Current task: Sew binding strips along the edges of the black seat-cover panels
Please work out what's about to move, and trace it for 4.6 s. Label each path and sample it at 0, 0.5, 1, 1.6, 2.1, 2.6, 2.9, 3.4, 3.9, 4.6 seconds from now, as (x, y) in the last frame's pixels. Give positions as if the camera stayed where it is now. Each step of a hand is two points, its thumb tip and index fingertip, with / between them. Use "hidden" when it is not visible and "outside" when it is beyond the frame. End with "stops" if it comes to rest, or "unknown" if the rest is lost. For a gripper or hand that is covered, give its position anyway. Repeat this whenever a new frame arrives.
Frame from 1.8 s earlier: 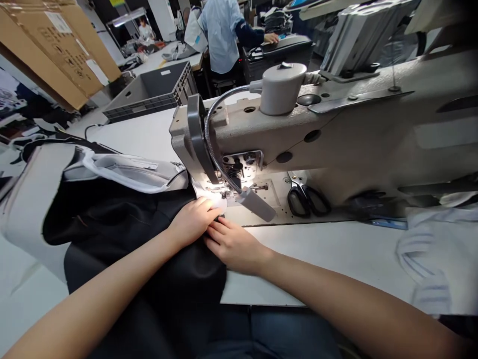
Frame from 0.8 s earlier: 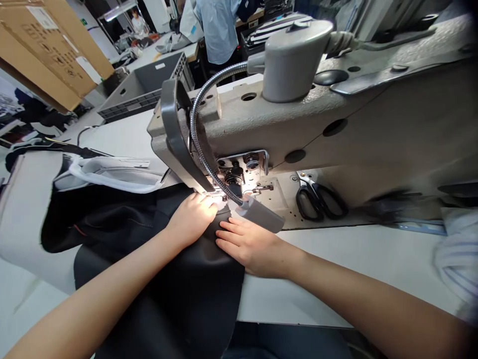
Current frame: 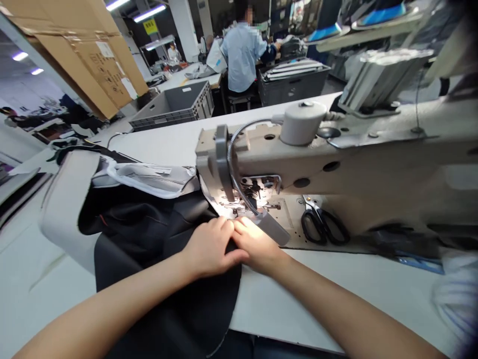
black and gray fabric seat cover: (149, 229) (148, 232) (156, 234) (143, 233) (148, 225) (146, 222) (148, 223) (148, 223) (146, 227) (128, 294)
left hand: (243, 251)/(230, 236) (226, 237)/(221, 243) (218, 233)/(219, 235) (226, 237)/(217, 247) (221, 218)/(227, 212) (225, 216)/(224, 220) (228, 220)/(229, 222) (231, 218)/(232, 220) (227, 221)/(229, 220) (132, 317)/(145, 319)
right hand: (233, 243)/(225, 232) (241, 224)/(232, 219) (238, 217)/(233, 217) (233, 221)/(233, 223) (224, 278)/(213, 244) (227, 271)/(212, 244) (224, 266)/(212, 242) (228, 258)/(215, 241) (227, 260)/(212, 241) (212, 302)/(208, 296)

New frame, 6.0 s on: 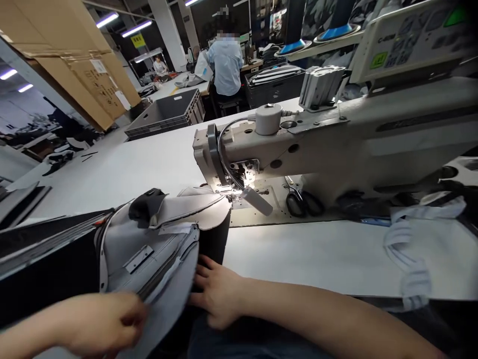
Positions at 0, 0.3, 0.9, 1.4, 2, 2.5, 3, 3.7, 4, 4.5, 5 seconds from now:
black and gray fabric seat cover: (131, 269) (135, 262) (149, 252) (149, 255) (154, 249) (155, 252) (155, 256) (131, 265) (135, 267) (144, 259) (154, 244)
left hand: (151, 308)/(140, 321) (220, 216)/(208, 220) (227, 217)/(213, 224) (214, 214)/(226, 212) (224, 211)/(230, 215) (218, 223)/(235, 216) (225, 214)/(232, 215) (192, 279)/(220, 253) (204, 254)/(214, 235) (220, 254)/(232, 245) (225, 231)/(232, 233)
right hand: (202, 310)/(181, 294) (210, 267)/(208, 260) (223, 253)/(214, 243) (227, 253)/(219, 245) (227, 243)/(218, 235) (220, 275)/(214, 268) (221, 263)/(219, 260) (128, 347)/(131, 334) (222, 299)/(207, 281) (224, 292)/(213, 279) (225, 265)/(218, 257)

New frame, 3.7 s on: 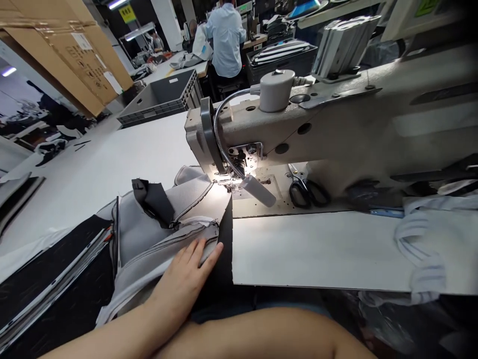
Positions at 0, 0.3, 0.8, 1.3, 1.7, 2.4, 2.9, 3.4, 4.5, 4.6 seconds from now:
black and gray fabric seat cover: (123, 259) (127, 261) (136, 253) (147, 238) (154, 227) (158, 224) (157, 226) (150, 226) (144, 232) (141, 232)
left hand: (189, 271)/(218, 244) (201, 246)/(211, 227) (218, 246)/(231, 237) (223, 223)/(231, 224) (222, 208)/(226, 210) (223, 207)/(229, 201) (222, 204)/(226, 202) (223, 206)/(229, 205) (218, 206)/(228, 198) (215, 211)/(228, 202)
right hand: (123, 340)/(127, 326) (220, 292)/(204, 274) (221, 285)/(210, 271) (223, 257)/(216, 249) (226, 237)/(218, 233) (229, 232)/(220, 229) (233, 232)/(219, 226) (243, 201)/(234, 197) (225, 258)/(213, 253) (215, 270)/(199, 260)

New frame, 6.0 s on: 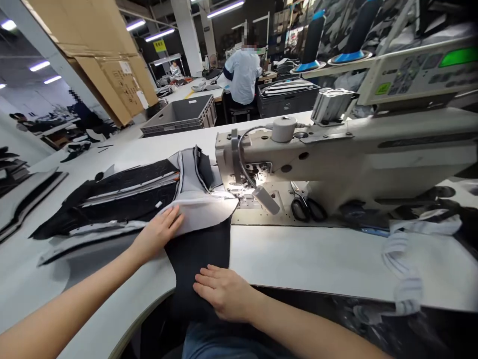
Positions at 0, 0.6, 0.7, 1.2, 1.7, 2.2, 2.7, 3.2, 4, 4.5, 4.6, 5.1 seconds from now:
black and gray fabric seat cover: (153, 209) (162, 216) (165, 214) (170, 212) (170, 212) (170, 212) (169, 214) (170, 213) (172, 211) stops
left hand: (166, 227)/(184, 219) (217, 216)/(231, 206) (210, 211)/(225, 204) (229, 220)/(234, 212) (224, 223)/(234, 213) (220, 221)/(232, 208) (225, 223)/(233, 211) (224, 223)/(235, 212) (228, 213)/(235, 213) (226, 218)/(231, 213) (225, 219)/(232, 214) (221, 222)/(234, 208)
right hand: (203, 300)/(192, 287) (232, 253)/(218, 240) (230, 240)/(216, 229) (234, 239)/(229, 235) (232, 242)/(226, 233) (230, 242)/(225, 241) (230, 242)/(226, 243) (230, 241)/(226, 242) (237, 241)/(228, 237) (248, 261)/(228, 240) (246, 264)/(227, 243) (242, 263)/(223, 247)

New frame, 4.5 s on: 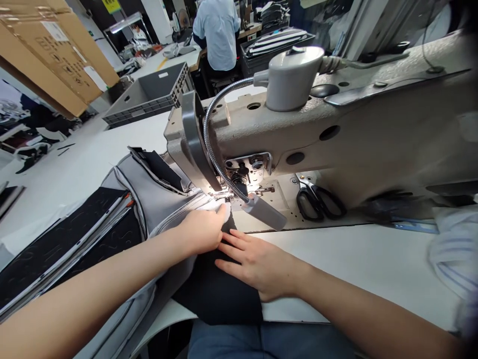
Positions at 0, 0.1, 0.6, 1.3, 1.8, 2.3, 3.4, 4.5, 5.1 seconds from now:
black and gray fabric seat cover: (131, 237) (128, 238) (129, 237) (130, 233) (120, 246) (122, 248) (129, 240) (136, 230) (133, 236)
left hand: (211, 232)/(217, 222) (209, 234)/(218, 222) (205, 238)/(221, 213) (217, 226)/(227, 214) (165, 323)/(195, 274) (206, 255)/(220, 221) (219, 240)/(226, 213) (222, 227)/(226, 213) (209, 251)/(222, 219)
right hand: (246, 287)/(216, 263) (243, 294)/(215, 268) (237, 293)/(210, 275) (215, 274)/(201, 258) unknown

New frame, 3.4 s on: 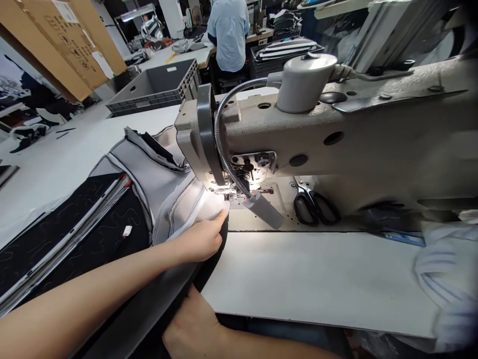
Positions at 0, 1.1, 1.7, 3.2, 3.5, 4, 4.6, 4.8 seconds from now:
black and gray fabric seat cover: (127, 227) (135, 217) (132, 223) (131, 239) (132, 239) (131, 235) (127, 220) (127, 213)
left hand: (216, 235)/(225, 210) (219, 223)/(225, 210) (205, 244)/(220, 215) (224, 305)/(229, 255) (191, 335)/(205, 305) (182, 306)/(210, 270) (188, 259)/(216, 234) (194, 245)/(218, 228)

